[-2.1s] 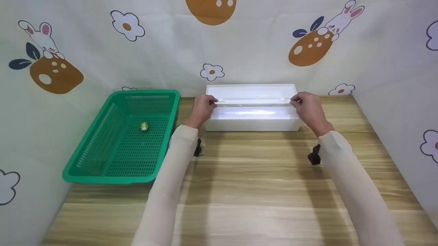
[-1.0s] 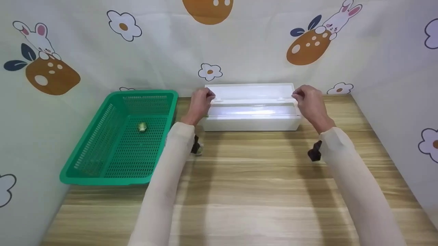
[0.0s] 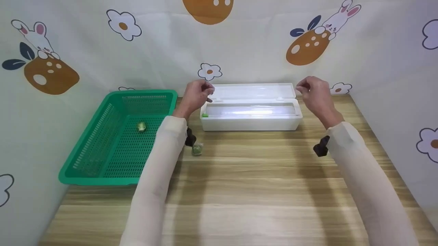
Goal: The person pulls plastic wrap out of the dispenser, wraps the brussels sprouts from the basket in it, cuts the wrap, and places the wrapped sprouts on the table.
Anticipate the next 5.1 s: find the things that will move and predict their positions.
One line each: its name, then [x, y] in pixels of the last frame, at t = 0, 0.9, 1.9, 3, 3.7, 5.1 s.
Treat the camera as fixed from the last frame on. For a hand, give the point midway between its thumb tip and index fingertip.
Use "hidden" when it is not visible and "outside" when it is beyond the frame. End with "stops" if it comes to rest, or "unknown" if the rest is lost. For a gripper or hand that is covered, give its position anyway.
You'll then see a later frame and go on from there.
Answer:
clear plastic wrap sheet: [253, 98] [254, 92] [255, 87] [256, 80] [256, 75] [259, 86]
left hand: [211, 92] [208, 82] [208, 71] [203, 57] [204, 48] [200, 74]
right hand: [295, 89] [298, 80] [303, 67] [308, 48] [311, 39] [324, 68]

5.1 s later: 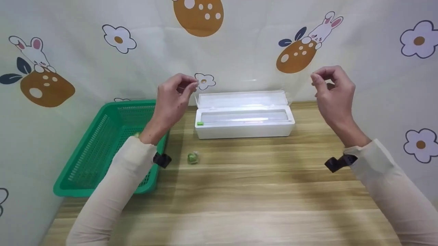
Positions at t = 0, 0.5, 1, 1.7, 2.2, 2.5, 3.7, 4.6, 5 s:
clear plastic wrap sheet: [250, 94] [253, 118] [250, 143] [249, 154] stops
left hand: [194, 84] [196, 119] [203, 161] [207, 185] [208, 188] [208, 188] [207, 185] [153, 127] [138, 116]
right hand: [311, 76] [314, 116] [302, 159] [296, 185] [292, 189] [291, 190] [292, 181] [290, 183] [290, 184]

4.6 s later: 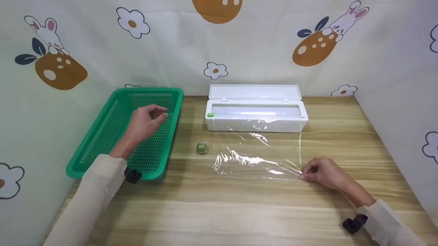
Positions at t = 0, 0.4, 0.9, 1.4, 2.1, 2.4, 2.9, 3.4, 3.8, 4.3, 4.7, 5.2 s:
brussels sprout: [147, 124] [147, 124] [147, 124] [147, 124] [149, 115] [150, 112] [162, 98] [198, 100] [220, 112] [240, 122] [247, 130] [256, 146]
left hand: [164, 115] [149, 103] [144, 107] [144, 123] unknown

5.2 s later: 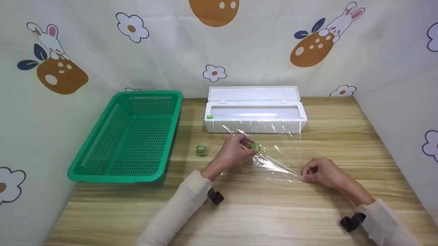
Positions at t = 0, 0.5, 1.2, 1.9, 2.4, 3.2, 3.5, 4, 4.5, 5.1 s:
brussels sprout: [255, 147] [256, 159] [258, 165] stops
left hand: [253, 150] [254, 161] [257, 167] [241, 168] [215, 178] [212, 170] [212, 167] [212, 166] [224, 172] [219, 168]
right hand: [299, 180] [299, 180] [299, 180] [300, 180] [298, 182] [298, 173] [299, 170] [295, 155] [285, 158] [285, 167]

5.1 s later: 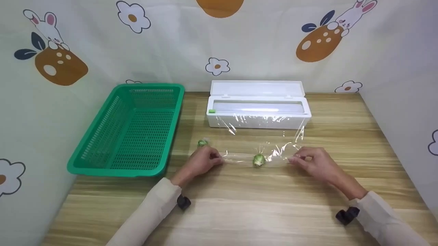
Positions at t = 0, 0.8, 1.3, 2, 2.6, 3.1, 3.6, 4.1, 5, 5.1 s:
clear plastic wrap sheet: [259, 141] [257, 140] [257, 139] [258, 140] [259, 138] [259, 136] [259, 134] stops
brussels sprout: [259, 160] [259, 157] [259, 155] [260, 157] [260, 156] [262, 154] [260, 151] [260, 150] stops
left hand: [220, 163] [219, 161] [219, 159] [229, 157] [254, 159] [256, 158] [255, 155] [254, 152] [252, 147] [253, 146]
right hand: [287, 164] [287, 160] [288, 158] [288, 156] [261, 164] [261, 159] [259, 156] [258, 153] [258, 150] [258, 149]

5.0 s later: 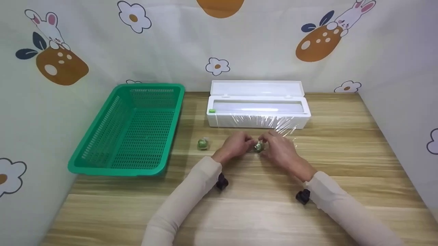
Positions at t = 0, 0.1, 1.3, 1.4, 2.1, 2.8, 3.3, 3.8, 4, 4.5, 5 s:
clear plastic wrap sheet: [259, 131] [259, 131] [259, 128] [259, 128] [255, 129] [258, 126] [257, 125] [257, 124] [256, 124] [248, 130] [244, 133]
brussels sprout: [259, 146] [260, 146] [258, 139] [259, 138] [258, 137] [259, 133] stops
left hand: [252, 147] [253, 145] [252, 142] [252, 141] [239, 139] [252, 136] [251, 134] [250, 136] [247, 137] [234, 131] [213, 115]
right hand: [258, 149] [258, 148] [257, 142] [258, 142] [260, 139] [258, 137] [255, 135] [253, 135] [253, 134] [257, 128] [244, 116]

